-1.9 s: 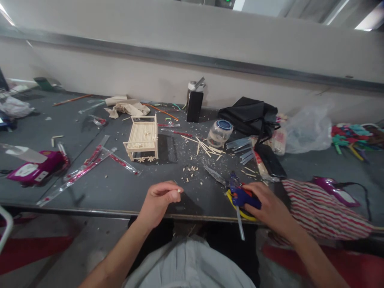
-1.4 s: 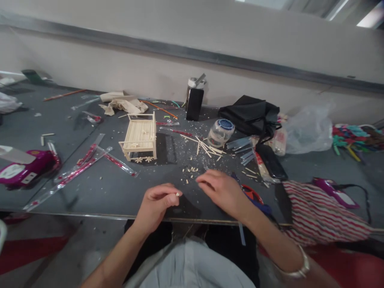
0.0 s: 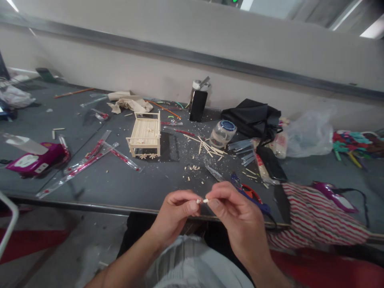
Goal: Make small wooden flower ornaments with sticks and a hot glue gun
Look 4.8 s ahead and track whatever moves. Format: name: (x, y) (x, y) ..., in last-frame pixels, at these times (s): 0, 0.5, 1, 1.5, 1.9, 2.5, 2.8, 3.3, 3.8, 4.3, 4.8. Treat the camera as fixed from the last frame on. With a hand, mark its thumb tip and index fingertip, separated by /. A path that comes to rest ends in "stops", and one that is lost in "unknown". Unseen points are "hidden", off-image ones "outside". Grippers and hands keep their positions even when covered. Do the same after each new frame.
small wooden flower ornament: (198, 202) (200, 206) (201, 207) (202, 208) (202, 209) (202, 209) (200, 206) (194, 196) (200, 202) (203, 207) (204, 207)
short wooden stick piece: (205, 201) (206, 205) (205, 208) (204, 210) hidden hidden hidden hidden hidden hidden hidden
left hand: (198, 204)/(199, 202) (202, 210)/(203, 206) (202, 211)/(203, 207) (202, 211)/(203, 207) (202, 213)/(203, 208) (201, 214)/(203, 209) (199, 208)/(200, 207) (192, 199)/(197, 200) (199, 206)/(199, 203) (204, 212)/(203, 205) (202, 213)/(204, 205)
right hand: (210, 199)/(207, 201) (210, 203)/(209, 207) (209, 206)/(207, 211) (210, 208)/(206, 212) (209, 208)/(205, 212) (209, 210)/(205, 212) (208, 210)/(204, 207) (206, 205)/(203, 200) (209, 206)/(205, 201) (209, 208)/(205, 207) (210, 208)/(206, 207)

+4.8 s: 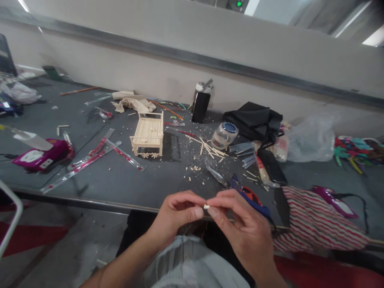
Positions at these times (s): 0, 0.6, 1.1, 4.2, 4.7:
small wooden flower ornament: (206, 206) (204, 208) (204, 210) (191, 191) (192, 190)
left hand: (204, 212)/(205, 205) (205, 214)/(205, 209) (205, 213)/(205, 209) (191, 194)/(196, 197) (192, 194)/(196, 195)

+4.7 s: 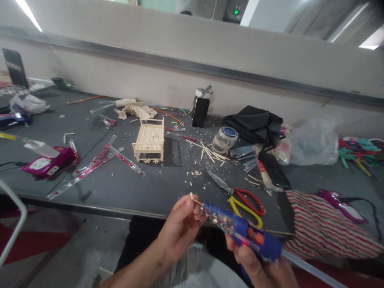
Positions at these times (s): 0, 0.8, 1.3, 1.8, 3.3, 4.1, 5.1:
small wooden flower ornament: (192, 195) (170, 179) (170, 177) (170, 177) (198, 197) (199, 197) (201, 201)
left hand: (192, 199)/(197, 200) (170, 181)/(173, 182) (170, 179)/(173, 181) (170, 179)/(173, 181) (197, 200)/(202, 201) (199, 202)/(202, 201) (201, 206)/(201, 201)

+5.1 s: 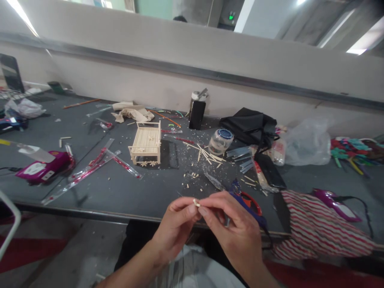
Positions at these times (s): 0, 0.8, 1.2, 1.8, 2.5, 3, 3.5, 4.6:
blue hot glue gun: (246, 204) (246, 204) (246, 204) (246, 204) (238, 203) (244, 204) (271, 213) (253, 218)
small wooden flower ornament: (196, 203) (199, 207) (198, 208) (198, 207) (185, 185) (191, 187) (186, 186) (190, 189)
left hand: (196, 208)/(197, 204) (200, 213)/(201, 206) (201, 213)/(201, 211) (201, 214)/(200, 211) (186, 188)/(189, 189) (192, 189)/(196, 190) (186, 188)/(190, 191) (192, 192)/(197, 192)
right hand: (203, 207)/(199, 207) (208, 209)/(204, 213) (206, 209)/(202, 214) (204, 209)/(202, 214) (239, 212)/(239, 195) (244, 207)/(245, 191) (269, 217)/(261, 194) (248, 228)/(242, 198)

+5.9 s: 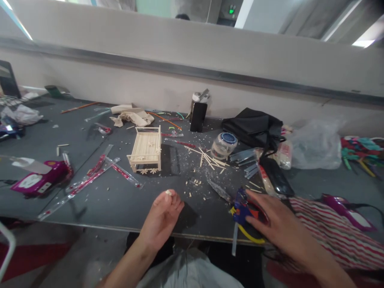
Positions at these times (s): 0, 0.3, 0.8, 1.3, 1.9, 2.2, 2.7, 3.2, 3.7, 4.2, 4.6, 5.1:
blue hot glue gun: (243, 209) (253, 203) stops
small wooden flower ornament: (169, 193) (172, 190) (174, 192) (201, 212) (208, 218) (209, 219) (210, 221) (207, 219) (210, 215) (213, 218) (215, 217) (212, 208)
short wooden stick piece: hidden hidden hidden (210, 214) (213, 221) (213, 222) (214, 224) hidden hidden hidden hidden hidden
left hand: (169, 195)/(171, 195) (173, 192)/(176, 193) (175, 195)/(178, 195) (204, 218)/(202, 214) (213, 224)/(209, 219) (213, 225)/(210, 220) (214, 227)/(211, 224) (209, 224)/(208, 223) (210, 221)/(209, 217) (216, 227)/(215, 218) (213, 220)/(216, 218) (209, 211)/(212, 216)
right hand: (248, 210)/(244, 191) (194, 182)/(189, 182) (191, 183)/(190, 186) (212, 213)/(214, 220) (215, 223)/(217, 229) (216, 221)/(217, 229) (218, 225)/(217, 231) (217, 231)/(216, 219) (225, 219)/(219, 217) (221, 221)/(216, 223) (223, 220)/(220, 225) (225, 223)/(222, 221)

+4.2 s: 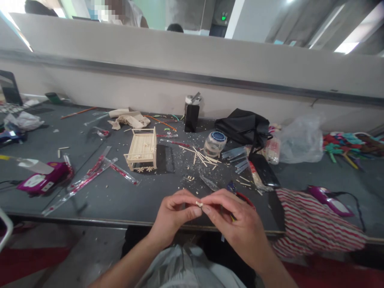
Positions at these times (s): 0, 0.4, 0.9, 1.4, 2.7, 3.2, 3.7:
small wooden flower ornament: (199, 204) (201, 203) (199, 197) (202, 195) (214, 201) (201, 200) (199, 200)
left hand: (203, 212)/(201, 205) (199, 206)/(202, 204) (197, 199)/(200, 203) (195, 202)/(203, 199) (187, 186)/(193, 191) (200, 203)/(197, 188) (201, 202)/(196, 187)
right hand: (206, 206)/(201, 208) (207, 205)/(204, 209) (209, 207)/(206, 206) (208, 201)/(205, 200) (216, 204)/(218, 210) (207, 202)/(205, 210) (205, 205)/(202, 209)

